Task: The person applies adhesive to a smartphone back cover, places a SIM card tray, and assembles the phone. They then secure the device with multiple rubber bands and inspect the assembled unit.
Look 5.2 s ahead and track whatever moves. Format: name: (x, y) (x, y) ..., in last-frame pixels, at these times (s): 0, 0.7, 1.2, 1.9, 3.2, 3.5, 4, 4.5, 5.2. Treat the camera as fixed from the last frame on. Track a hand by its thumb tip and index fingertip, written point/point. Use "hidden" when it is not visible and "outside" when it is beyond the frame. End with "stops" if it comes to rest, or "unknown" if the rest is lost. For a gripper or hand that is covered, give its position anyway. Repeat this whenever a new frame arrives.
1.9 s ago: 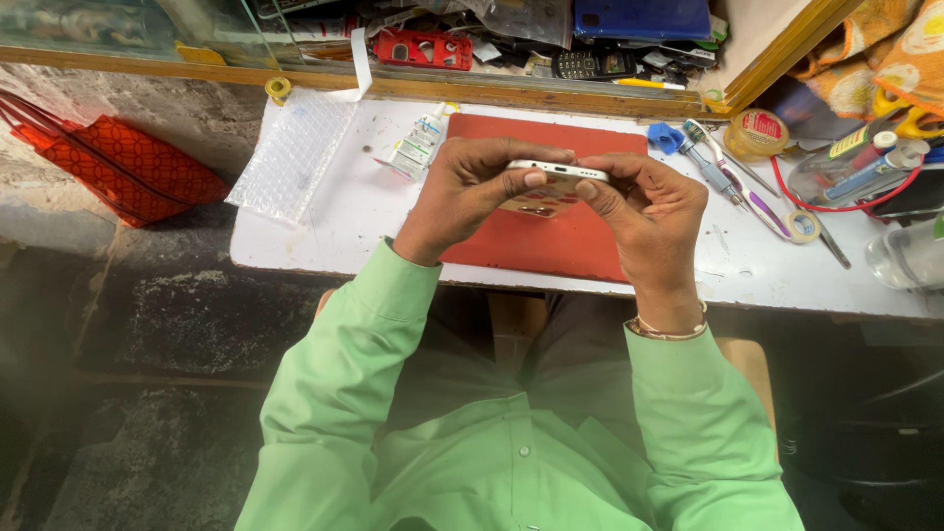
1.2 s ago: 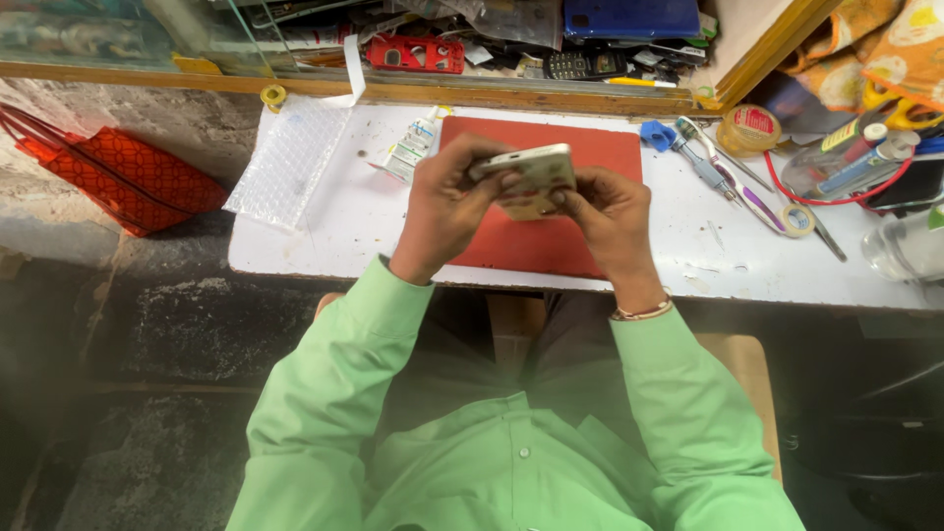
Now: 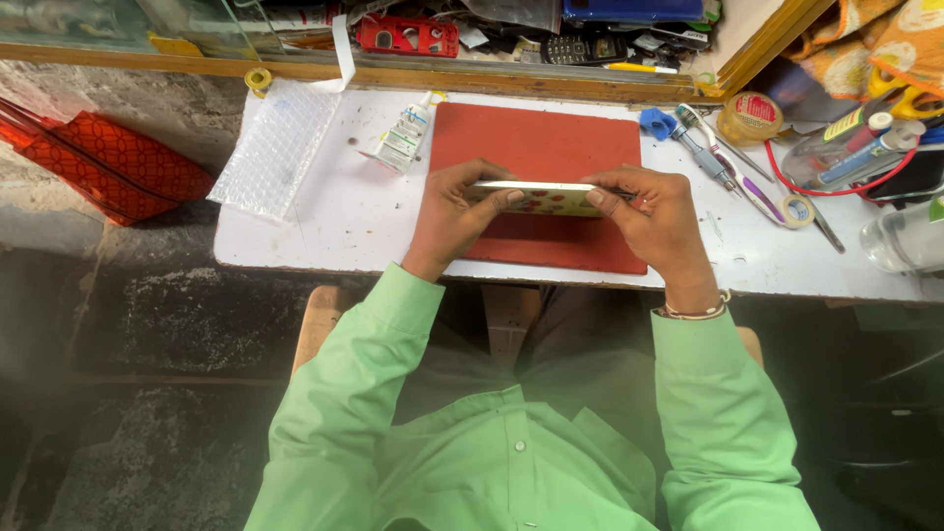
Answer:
smartphone with floral back: (543, 196) (548, 192) (544, 184) (564, 150) (555, 149) (553, 152) (541, 161) (537, 170) (528, 175)
left hand: (521, 193)/(515, 182) (569, 192)/(571, 185) (570, 174)/(569, 161) (544, 128)/(552, 118) (536, 127)/(544, 111) (515, 122)/(535, 119) (506, 108)/(528, 106) (513, 118)/(518, 120) (522, 126)/(530, 122)
right hand: (591, 194)/(587, 183) (627, 201)/(610, 183) (623, 176)/(626, 157) (612, 103)/(600, 72) (598, 92)/(586, 74) (586, 104)/(578, 81) (582, 128)/(585, 111) (571, 136)/(574, 128) (561, 174)/(556, 149)

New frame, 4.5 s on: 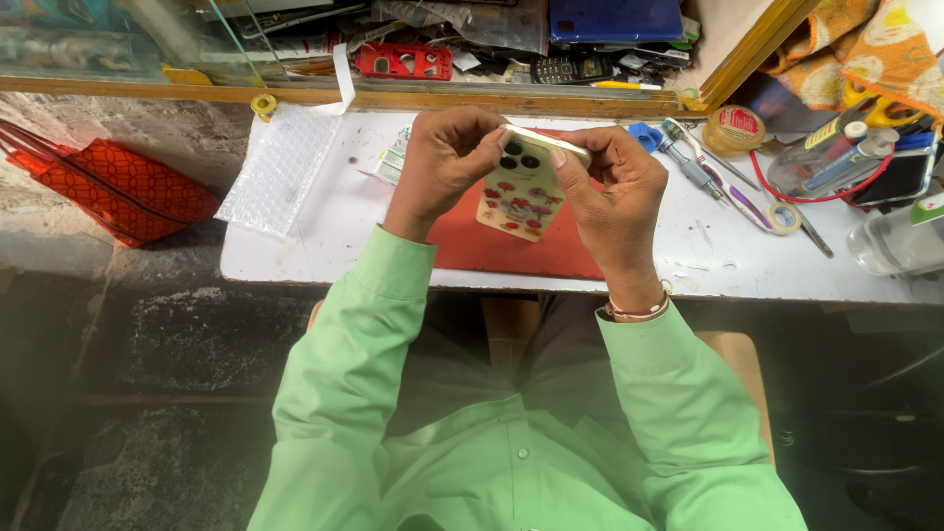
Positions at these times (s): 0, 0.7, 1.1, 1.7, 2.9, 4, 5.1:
smartphone with floral back: (529, 183) (521, 188) (511, 182) (526, 168) (541, 197) (527, 194) (533, 209)
left hand: (505, 135)/(510, 137) (513, 142)/(520, 138) (494, 125)/(504, 127) (472, 164)/(468, 150) (534, 195)/(518, 186) (557, 191)/(551, 187) (555, 211)/(560, 199)
right hand: (559, 150)/(563, 143) (552, 186)/(548, 163) (530, 228)/(530, 207) (590, 179)/(597, 143) (555, 195)/(583, 191) (602, 196)/(596, 177) (549, 175)/(548, 132)

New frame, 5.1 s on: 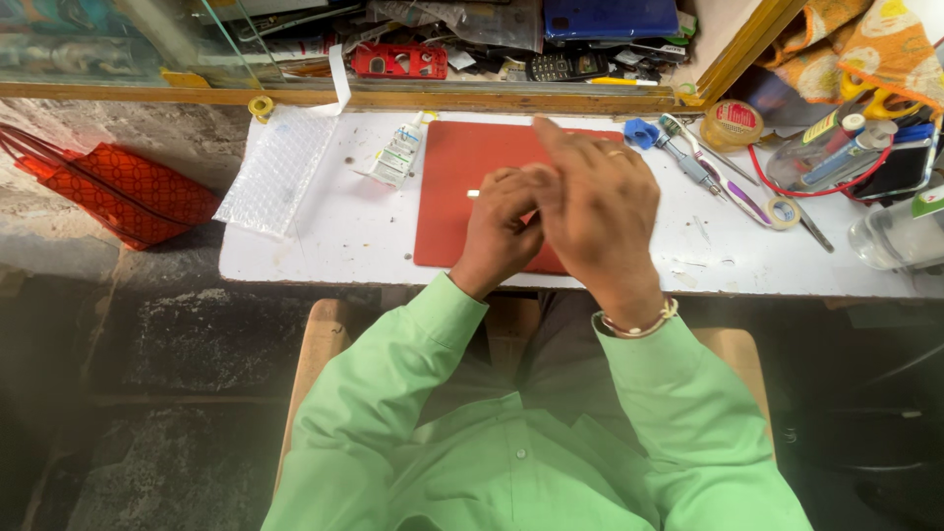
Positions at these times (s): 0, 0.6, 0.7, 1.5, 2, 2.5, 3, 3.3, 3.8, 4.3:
smartphone with floral back: (528, 207) (559, 210) (572, 210) (428, 330) (451, 345) (520, 304) (488, 285) (532, 317) (523, 300) (532, 289)
yellow rubber band: (429, 117) (429, 117) (429, 117) (438, 118) (442, 105) (517, 215) (619, 234) (534, 230) (556, 235) (587, 265)
left hand: (551, 208)/(555, 196) (578, 225)/(568, 185) (551, 220)/(513, 177) (394, 283)/(398, 263) (431, 292)/(440, 275) (526, 258)/(524, 196) (485, 232)/(486, 201) (539, 272)/(547, 219) (520, 245)/(528, 213) (500, 233)/(502, 188)
right hand: (542, 171)/(541, 129) (593, 232)/(588, 198) (591, 231)/(586, 200) (434, 123)/(433, 118) (448, 100)/(445, 105) (539, 205)/(534, 211) (643, 225)/(648, 231) (546, 231)/(557, 224) (598, 265)/(619, 269) (792, 329)/(750, 354)

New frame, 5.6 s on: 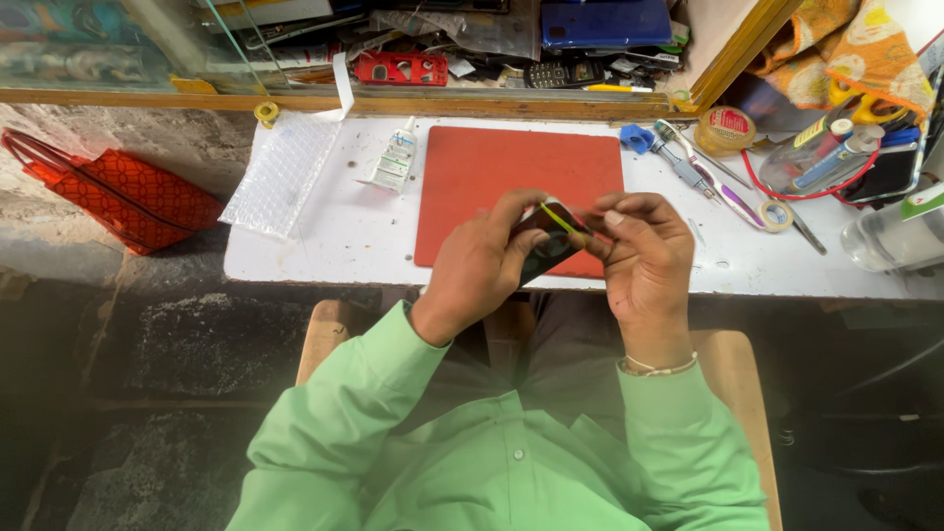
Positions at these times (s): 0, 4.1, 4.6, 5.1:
smartphone with floral back: (540, 246) (496, 148) (504, 149) (531, 143)
yellow rubber band: (561, 220) (496, 201) (498, 202) (506, 198)
left hand: (539, 234)/(538, 195) (494, 140)/(488, 121) (486, 134)/(487, 120) (526, 117)/(526, 94)
right hand: (620, 220)/(626, 213) outside unknown

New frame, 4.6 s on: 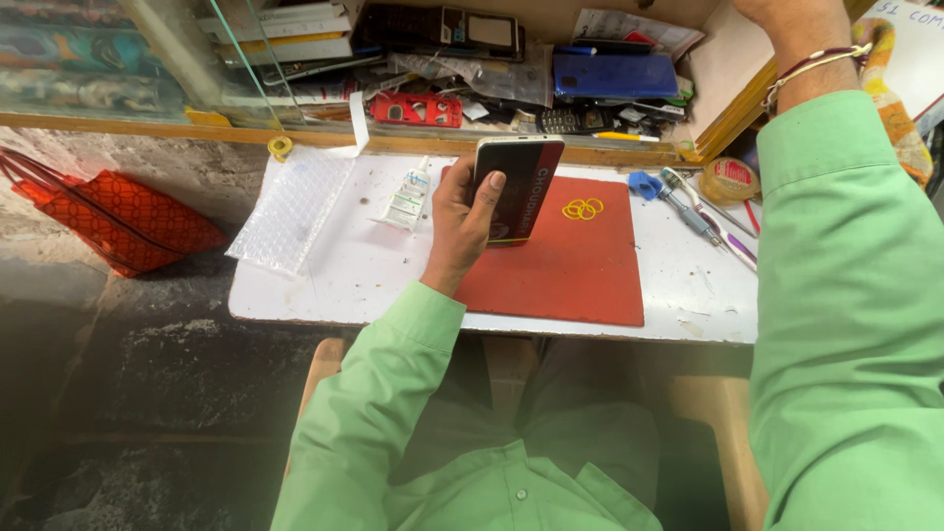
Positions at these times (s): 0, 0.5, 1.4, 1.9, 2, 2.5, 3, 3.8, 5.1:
smartphone with floral back: (515, 190) (543, 186) (555, 188) (527, 179) stops
green rubber band: hidden outside (599, 102) (601, 253) stops
small blue cloth: (645, 184) (645, 184) (645, 184) (645, 184) (641, 183) (620, 190) (627, 195) stops
left hand: (498, 175)/(499, 161) (539, 161)/(539, 139) (547, 168)/(545, 140) (516, 148)/(505, 133) (516, 147)/(508, 130) (524, 149)/(517, 138) (529, 164)/(517, 148) (531, 166)/(520, 151) (514, 156)/(514, 131)

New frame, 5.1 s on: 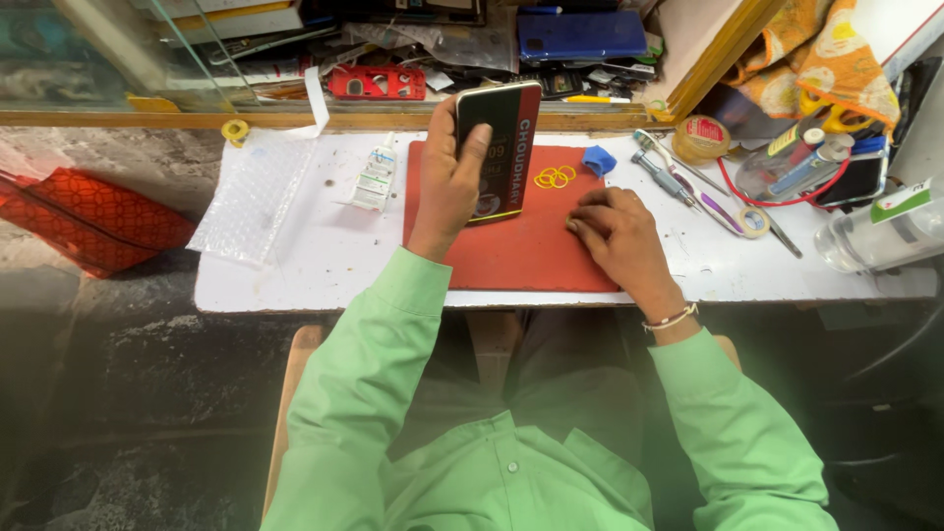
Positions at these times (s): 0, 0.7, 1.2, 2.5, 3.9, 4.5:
smartphone with floral back: (496, 153) (502, 204) (496, 270) (511, 233) (494, 215) (498, 191)
yellow rubber band: (494, 217) (456, 271) (436, 330) hidden hidden (533, 182)
green rubber band: (572, 226) (573, 220) (565, 178) (615, 229) hidden hidden
left hand: (481, 127)/(480, 100) (498, 162)/(503, 125) (508, 226)/(509, 170) (495, 222)/(501, 181) (490, 213)/(487, 180) (479, 198)/(463, 192)
right hand: (575, 226)/(577, 214) (576, 218)/(578, 210) (569, 181)/(582, 167) (603, 245)/(620, 183) (513, 216)/(503, 198) (556, 186)/(561, 181)

